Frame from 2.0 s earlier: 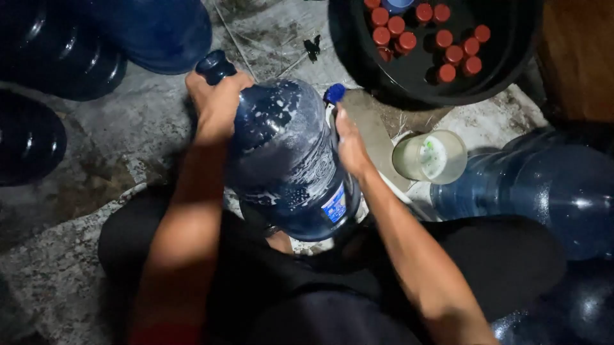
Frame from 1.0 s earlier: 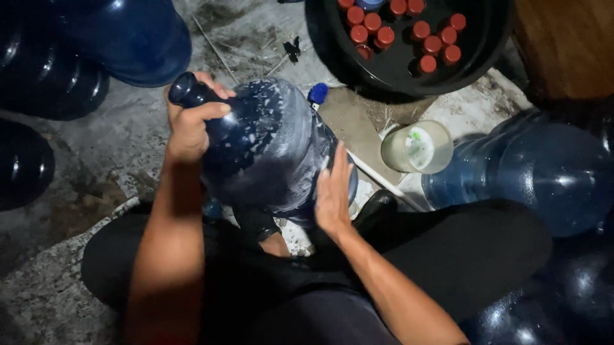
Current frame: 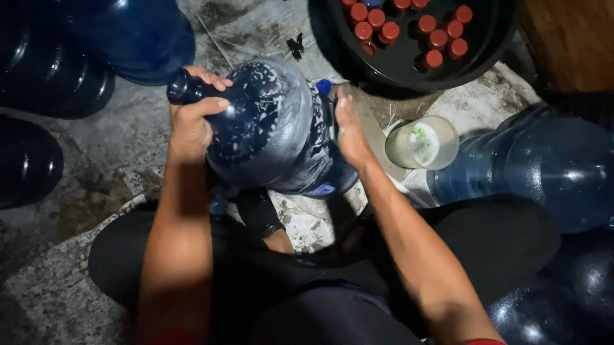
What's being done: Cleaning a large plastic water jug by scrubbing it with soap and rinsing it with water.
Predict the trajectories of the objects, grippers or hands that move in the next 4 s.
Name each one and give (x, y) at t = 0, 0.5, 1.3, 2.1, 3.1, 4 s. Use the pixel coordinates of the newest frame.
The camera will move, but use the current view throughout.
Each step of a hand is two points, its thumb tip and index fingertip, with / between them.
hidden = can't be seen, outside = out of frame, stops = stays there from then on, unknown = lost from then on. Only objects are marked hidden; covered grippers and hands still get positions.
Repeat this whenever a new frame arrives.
large blue plastic water jug: (273, 129) (274, 137) (276, 141) (272, 135) (285, 147) (273, 152)
small hand scrub brush: (335, 120) hidden hidden hidden hidden (327, 140)
left hand: (230, 104)/(205, 83) (234, 87)/(214, 82) (239, 95)/(221, 85) (213, 91)/(206, 77) (250, 102)/(232, 88) (228, 87)/(218, 79)
right hand: (344, 102)/(340, 87) (333, 130)/(338, 109) (330, 84)/(321, 97) (307, 164)/(324, 127) (334, 104)/(329, 85) (330, 122)/(332, 97)

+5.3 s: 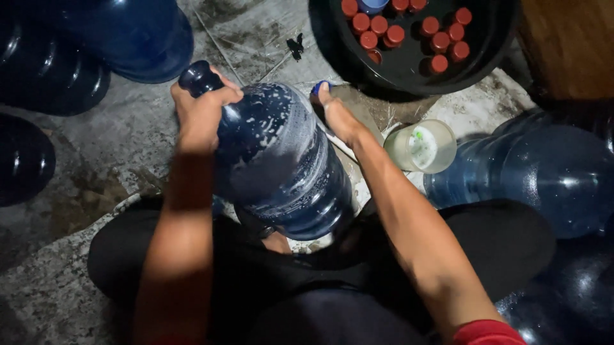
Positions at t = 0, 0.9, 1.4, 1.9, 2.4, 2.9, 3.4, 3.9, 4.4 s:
large blue plastic water jug: (276, 158) (277, 154) (274, 160) (284, 167) (285, 140) (281, 145) (277, 149) (279, 162) (277, 156)
left hand: (238, 94)/(232, 86) (224, 89)/(206, 74) (238, 92)/(231, 85) (251, 108)/(243, 96) (261, 111)/(240, 67) (243, 94)/(223, 90) (237, 98)/(223, 87) (255, 124)/(238, 102) (255, 107)/(236, 92)
right hand: (314, 79)/(313, 105) (341, 117)/(322, 116) (333, 149)/(331, 128) (329, 109)/(313, 121) (335, 184)/(354, 154) (336, 104)/(327, 112) (339, 134)/(341, 124) (344, 100)/(321, 117) (351, 140)/(348, 130)

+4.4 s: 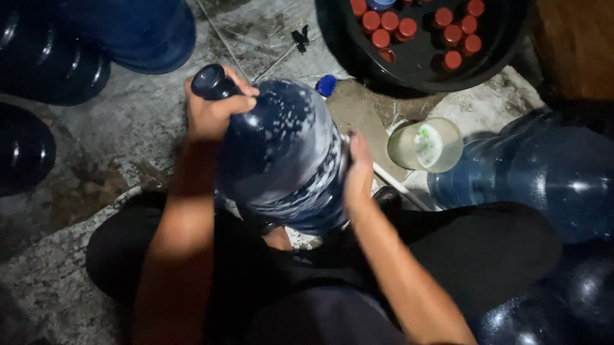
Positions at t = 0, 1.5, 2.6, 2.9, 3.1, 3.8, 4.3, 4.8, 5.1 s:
large blue plastic water jug: (280, 155) (290, 159) (291, 166) (290, 163) (295, 154) (289, 153) (289, 147) (296, 138) (281, 136)
small hand scrub brush: hidden hidden (338, 105) hidden hidden hidden hidden (357, 125) (408, 140)
left hand: (258, 105)/(240, 89) (293, 123)/(285, 111) (302, 130)/(295, 120) (302, 122)/(293, 112) (287, 119)/(285, 114) (278, 118)/(261, 106) (266, 103)/(253, 94) (244, 93)/(236, 84) (211, 89)/(200, 78)
right hand: (356, 141)/(353, 130) (284, 204)/(280, 158) (336, 96)/(323, 71) (322, 149)/(314, 99) (286, 215)/(296, 159) (291, 217)/(304, 185) (299, 200)/(312, 167) (360, 122)/(372, 95) (419, 133)/(417, 123)

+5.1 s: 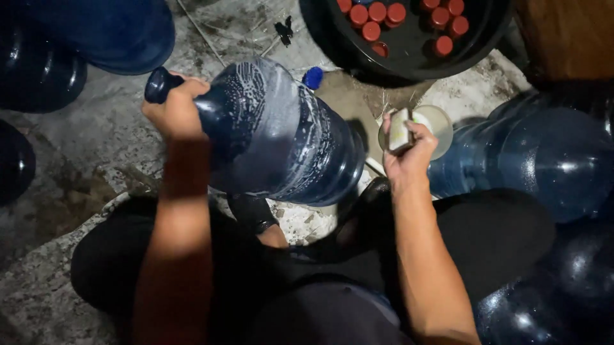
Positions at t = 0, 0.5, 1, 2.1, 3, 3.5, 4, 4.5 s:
large blue plastic water jug: (271, 132) (260, 141) (270, 152) (259, 143) (267, 149) (288, 132) (267, 118) (266, 119)
small hand scrub brush: (399, 131) (320, 175) hidden (324, 122) (327, 120) (358, 116) (320, 173) (335, 97)
left hand: (196, 87)/(184, 76) (174, 96)/(150, 100) (203, 94)/(190, 88) (187, 84)/(154, 89) (204, 86)/(186, 84) (239, 111)/(232, 86) (181, 85)/(166, 80) (181, 86)/(172, 81)
right hand: (409, 124)/(407, 113) (315, 180)/(330, 155) (314, 112)/(314, 119) (321, 127)/(325, 105) (328, 123)/(327, 110) (363, 122)/(359, 103) (317, 171)/(335, 143) (336, 102)/(337, 82)

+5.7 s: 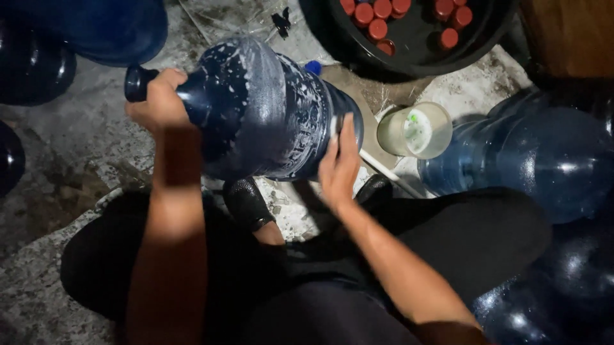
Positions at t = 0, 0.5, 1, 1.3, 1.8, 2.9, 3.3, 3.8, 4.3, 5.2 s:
large blue plastic water jug: (261, 111) (274, 115) (269, 116) (266, 119) (258, 114) (246, 117) (254, 120) (250, 119) (252, 114) (255, 119)
small hand scrub brush: (337, 130) (344, 89) (334, 155) (337, 139) (313, 176) (440, 92) (412, 128) (417, 110) (343, 122) (341, 148)
left hand: (191, 64)/(152, 73) (243, 160)/(215, 92) (186, 76)/(173, 70) (192, 73)/(164, 76) (160, 75)/(139, 96) (135, 99)/(127, 102) (149, 107)/(143, 103) (156, 90)/(131, 113) (183, 102)/(174, 103) (157, 95)/(128, 133)
right hand: (335, 139)/(348, 116) (349, 97)/(350, 76) (330, 153)/(345, 128) (336, 143)/(347, 122) (302, 181)/(309, 159) (456, 111)/(433, 91) (412, 138)/(413, 130) (413, 114)/(409, 103) (339, 124)/(350, 106) (335, 153)/(350, 135)

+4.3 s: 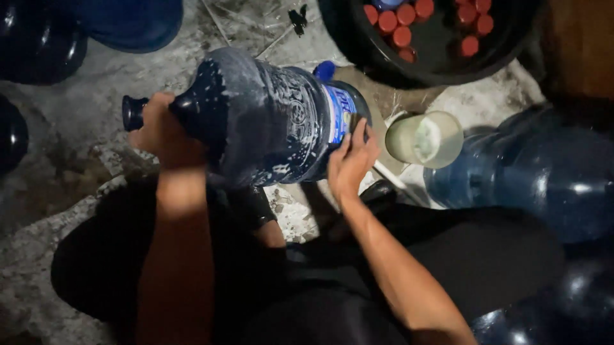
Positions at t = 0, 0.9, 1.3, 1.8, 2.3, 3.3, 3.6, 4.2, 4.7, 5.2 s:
small hand scrub brush: (353, 134) (348, 160) (348, 168) (330, 167) (359, 143) (361, 130) (359, 129) (357, 131) (338, 151) (356, 131)
left hand: (191, 102)/(182, 103) (165, 91)/(133, 128) (153, 107)/(156, 113) (154, 106)/(145, 118) (158, 105)/(149, 115) (189, 101)/(165, 97) (178, 100)/(157, 80) (164, 87)/(143, 84) (163, 86)/(145, 82) (169, 90)/(155, 82)
right hand: (348, 136)/(361, 118) (342, 164)/(359, 147) (340, 174)/(355, 156) (319, 178)/(333, 156) (349, 150)/(367, 133) (355, 138)/(365, 116) (360, 139)/(364, 118) (357, 145)/(364, 124) (330, 165)/(339, 140) (356, 141)/(358, 124)

